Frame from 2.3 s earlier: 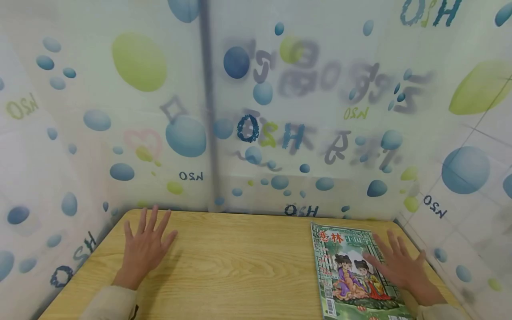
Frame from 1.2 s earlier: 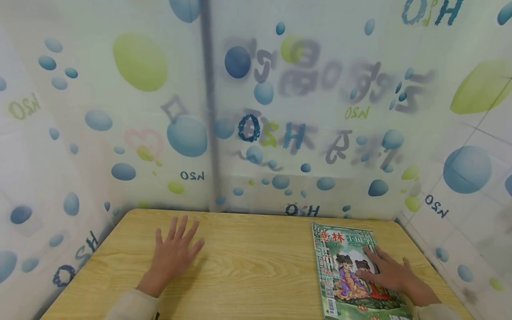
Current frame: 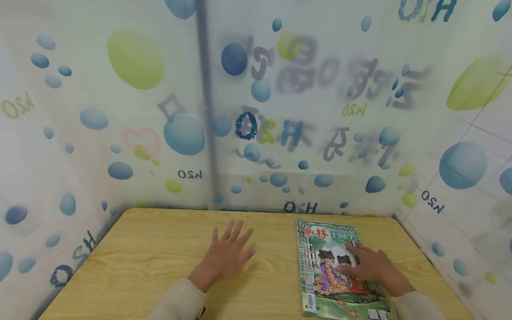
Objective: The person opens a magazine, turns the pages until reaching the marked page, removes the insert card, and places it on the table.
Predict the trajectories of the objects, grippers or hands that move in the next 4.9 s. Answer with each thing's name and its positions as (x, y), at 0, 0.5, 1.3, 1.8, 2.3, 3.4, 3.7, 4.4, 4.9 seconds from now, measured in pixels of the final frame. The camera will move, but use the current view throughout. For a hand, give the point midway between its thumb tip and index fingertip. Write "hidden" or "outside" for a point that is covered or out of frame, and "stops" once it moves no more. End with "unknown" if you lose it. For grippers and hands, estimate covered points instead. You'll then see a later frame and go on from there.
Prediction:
green illustrated magazine: (337, 266) (327, 264) (308, 265) (297, 267) (285, 268) (269, 270) stops
left hand: (249, 239) (265, 244) (278, 260) (273, 270) (261, 272) (244, 274) (241, 274) (241, 274) (245, 275)
right hand: (339, 256) (329, 256) (310, 256) (300, 256) (289, 255) (282, 261) (289, 282) (290, 291) (290, 289)

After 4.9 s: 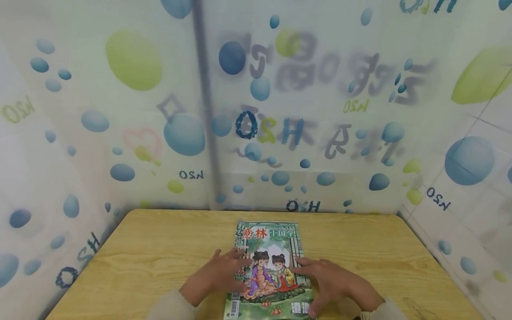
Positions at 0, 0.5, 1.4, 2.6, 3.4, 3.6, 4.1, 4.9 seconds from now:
green illustrated magazine: (269, 268) (269, 269) (268, 269) (258, 267) (246, 267) stops
left hand: (247, 275) (275, 292) (273, 288) (238, 278) (234, 270) (235, 268) (235, 271) (247, 286)
right hand: (293, 289) (293, 283) (304, 258) (295, 291) (296, 292) (296, 292) (295, 289) (292, 286)

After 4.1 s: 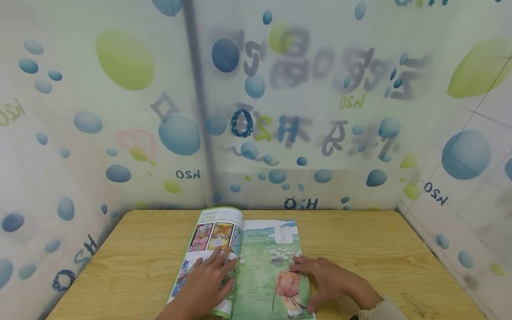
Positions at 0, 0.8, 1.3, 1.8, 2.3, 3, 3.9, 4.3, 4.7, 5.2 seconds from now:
left hand: (232, 270) (244, 285) (246, 294) (244, 291) (251, 287) (246, 289) (236, 297) (232, 293) (231, 289) (230, 288)
right hand: (292, 288) (290, 284) (288, 279) (288, 270) (289, 263) (291, 275) unknown

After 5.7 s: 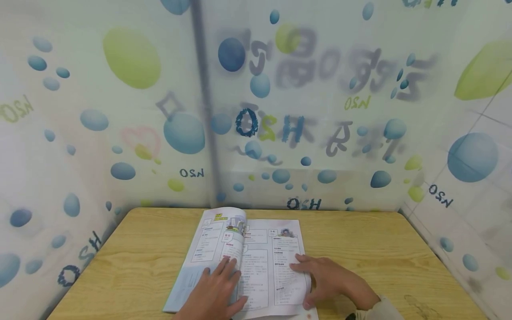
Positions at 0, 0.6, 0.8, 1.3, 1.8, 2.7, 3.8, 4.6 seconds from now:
left hand: (238, 287) (241, 295) (240, 294) (248, 282) (253, 288) (241, 294) (235, 282) (236, 280)
right hand: (290, 286) (286, 276) (286, 273) (288, 261) (292, 245) (292, 289) stops

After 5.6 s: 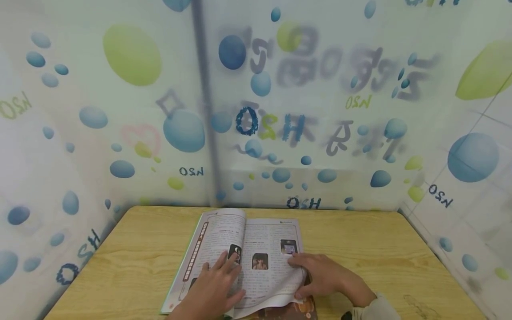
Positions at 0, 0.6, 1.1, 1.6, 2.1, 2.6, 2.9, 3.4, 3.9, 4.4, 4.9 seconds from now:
left hand: (238, 281) (243, 284) (242, 284) (254, 280) (254, 284) (249, 291) (242, 290) (235, 288) (235, 281) stops
right hand: (286, 279) (282, 266) (279, 257) (281, 249) (289, 244) (292, 287) stops

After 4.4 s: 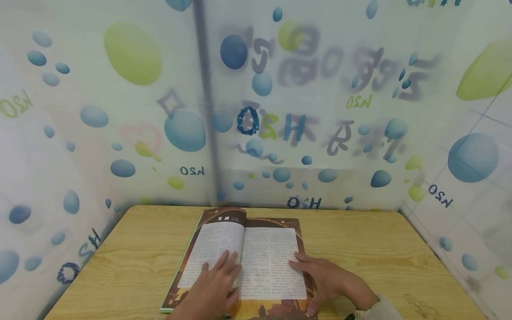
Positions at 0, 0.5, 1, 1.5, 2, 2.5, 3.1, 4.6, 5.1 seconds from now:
left hand: (236, 280) (236, 280) (237, 280) (245, 289) (247, 284) (255, 277) (249, 281) (237, 278) (236, 277)
right hand: (292, 285) (291, 285) (290, 283) (286, 274) (284, 254) (288, 242) (289, 276) unknown

